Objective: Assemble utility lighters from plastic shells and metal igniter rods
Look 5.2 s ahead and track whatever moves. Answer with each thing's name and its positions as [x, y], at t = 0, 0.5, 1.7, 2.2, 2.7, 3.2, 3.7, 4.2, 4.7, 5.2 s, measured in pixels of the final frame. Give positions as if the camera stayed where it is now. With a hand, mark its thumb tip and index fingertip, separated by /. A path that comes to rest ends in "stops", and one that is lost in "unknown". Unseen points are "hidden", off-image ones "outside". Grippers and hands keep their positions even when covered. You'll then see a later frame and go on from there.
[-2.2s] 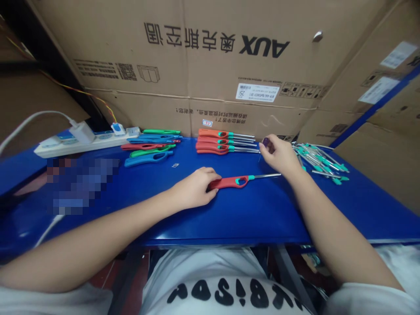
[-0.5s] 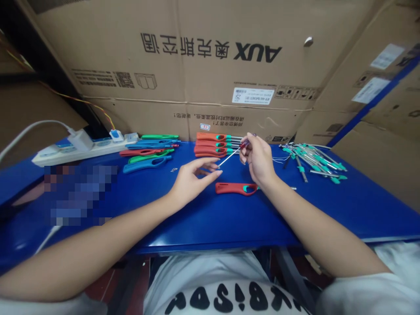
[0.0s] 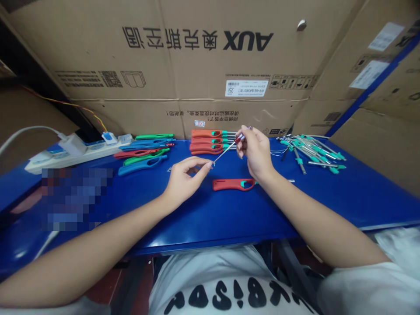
red utility lighter: [238, 185] [238, 185] [238, 185] [234, 185] [225, 185] [231, 185] stops
small screwdriver: [234, 143] [232, 145] [229, 148] [220, 160] [217, 161] stops
left hand: [212, 165]/[213, 166] [216, 168]/[214, 169] [222, 176]/[220, 178] [222, 190]/[224, 178] [220, 188]/[223, 183] [221, 191]/[222, 183] stops
right hand: [241, 121]/[239, 137] [237, 123]/[235, 139] [224, 142]/[225, 125] [218, 156]/[211, 138] [216, 164]/[204, 148] [218, 155]/[202, 148] [212, 163]/[204, 152] [211, 162]/[209, 152] [218, 156]/[205, 151] [217, 154]/[205, 147]

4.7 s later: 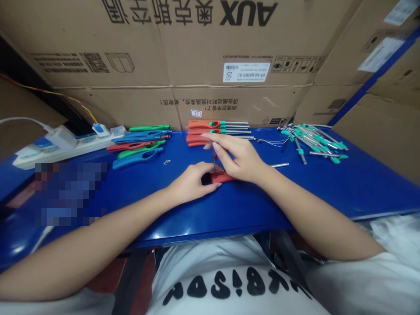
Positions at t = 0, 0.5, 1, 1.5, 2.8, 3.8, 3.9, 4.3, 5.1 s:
red utility lighter: [227, 178] [230, 177] [226, 178] [229, 177] [229, 178] [223, 177] [221, 178] [217, 178] [215, 156]
small screwdriver: [215, 155] [214, 155] [215, 155] [217, 157] [217, 159] [216, 166] [224, 161] [247, 145] [275, 125]
left hand: [218, 184]/[222, 176] [219, 184]/[221, 176] [218, 185]/[220, 177] [219, 185]/[221, 177] [221, 183]/[223, 178] [219, 183]/[217, 178] [219, 183]/[220, 176] [218, 182]/[220, 178] [193, 160]/[199, 160]
right hand: [215, 147]/[202, 142] [214, 145]/[201, 137] [207, 156]/[201, 147] [208, 156]/[204, 150] [210, 154]/[205, 153] [208, 156]/[200, 156] [206, 157]/[203, 158] [206, 158]/[192, 157] [275, 123]/[268, 124]

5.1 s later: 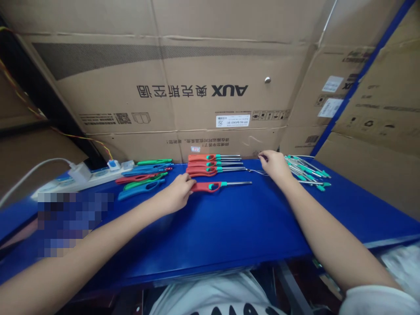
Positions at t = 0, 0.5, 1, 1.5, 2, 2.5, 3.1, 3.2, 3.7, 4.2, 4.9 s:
red utility lighter: [211, 186] [208, 159] stops
igniter wires with black tube: [257, 171] [257, 171] [257, 171] [257, 171] [257, 171] [257, 171] [263, 171] [264, 174] [244, 192] [222, 201] [209, 201]
metal rod with teal collar: hidden hidden hidden hidden hidden [301, 173] [288, 166] [280, 167] [272, 170] [244, 183] [233, 187]
left hand: [192, 190]/[197, 190] [193, 163]/[198, 161] [193, 163]/[195, 160] [193, 164]/[193, 160] [198, 165]/[198, 159] [221, 180]/[227, 174] [252, 175]/[256, 174] [253, 177]/[257, 177] [221, 199]/[229, 198] [214, 213]/[219, 199] [209, 208]/[211, 205]
right hand: [261, 156]/[256, 156] [262, 167]/[257, 167] [261, 169]/[256, 168] [261, 169]/[256, 168] [264, 169]/[256, 166] [304, 183]/[297, 180] [284, 166]/[284, 166] [276, 169]/[280, 172] [272, 177]/[268, 176] [241, 197]/[243, 194] [225, 199]/[226, 198]

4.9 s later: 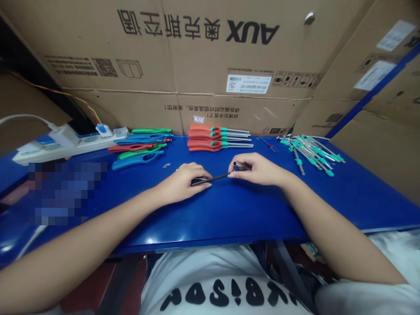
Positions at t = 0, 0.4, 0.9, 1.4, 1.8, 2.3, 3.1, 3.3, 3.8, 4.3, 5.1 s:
metal rod with teal collar: [240, 165] [238, 169] [242, 168] [242, 171] [237, 173] [227, 178] [233, 171] [233, 171] [232, 172] [230, 175] [224, 177]
left hand: [211, 185]/[213, 182] [210, 186]/[212, 183] [207, 177]/[210, 176] [209, 178]/[212, 177] [210, 179]/[215, 177] [214, 180]/[218, 180] [205, 174]/[206, 175] [205, 173]/[207, 173] [207, 178]/[214, 175] [209, 177]/[210, 182] [214, 181]/[219, 178]
right hand: [230, 177]/[231, 175] [229, 179]/[230, 178] [240, 171]/[238, 174] [237, 177]/[231, 177] [232, 178]/[227, 178] [222, 181]/[217, 181] [228, 173]/[225, 174] [228, 175]/[223, 175] [228, 174]/[224, 175] [226, 177]/[221, 177] [222, 181]/[218, 180]

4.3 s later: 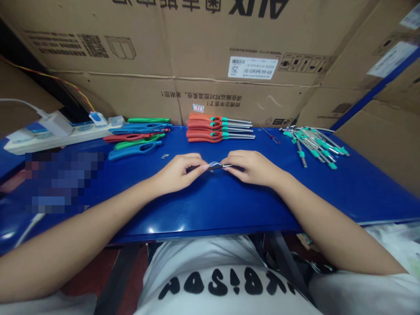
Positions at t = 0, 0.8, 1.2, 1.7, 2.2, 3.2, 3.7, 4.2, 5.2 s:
metal rod with teal collar: [230, 166] [224, 169] [223, 168] [223, 166] [222, 171] [228, 161] [225, 166] stops
left hand: [209, 168]/[209, 173] [214, 172]/[218, 170] [214, 172]/[216, 168] [211, 174]/[217, 170] [213, 176]/[216, 173] [208, 169]/[210, 159] [216, 175]/[218, 164] [212, 171]/[217, 168] [211, 169]/[214, 166]
right hand: [226, 169]/[221, 169] [222, 172]/[217, 172] [221, 172]/[216, 170] [224, 170]/[218, 168] [223, 173]/[217, 172] [226, 165]/[223, 163] [222, 171]/[217, 167] [220, 178]/[222, 172] [223, 173]/[221, 170]

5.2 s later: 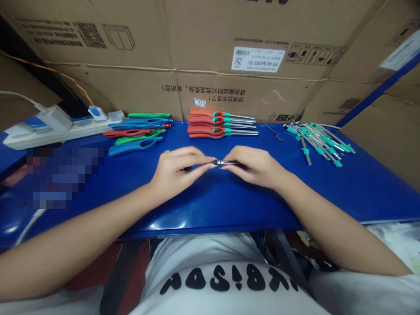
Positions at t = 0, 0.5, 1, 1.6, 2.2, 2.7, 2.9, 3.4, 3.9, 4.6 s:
metal rod with teal collar: [226, 163] [226, 162] [225, 164] [225, 161] [223, 164] [223, 164] [221, 166] [218, 165] [228, 161] [236, 160]
left hand: [214, 166]/[217, 162] [213, 165]/[216, 163] [216, 173]/[218, 167] [215, 168]/[217, 165] [210, 171]/[213, 168] [212, 171]/[214, 167] [213, 171]/[214, 168] [216, 169]/[214, 167] [218, 178]/[216, 154] [207, 166]/[208, 153]
right hand: [225, 170]/[223, 167] [226, 168]/[224, 166] [231, 165]/[225, 164] [233, 160]/[228, 161] [231, 164]/[225, 160] [227, 168]/[225, 160] [226, 168]/[221, 162] [227, 166]/[221, 162] [227, 165]/[225, 161] [229, 162]/[240, 165]

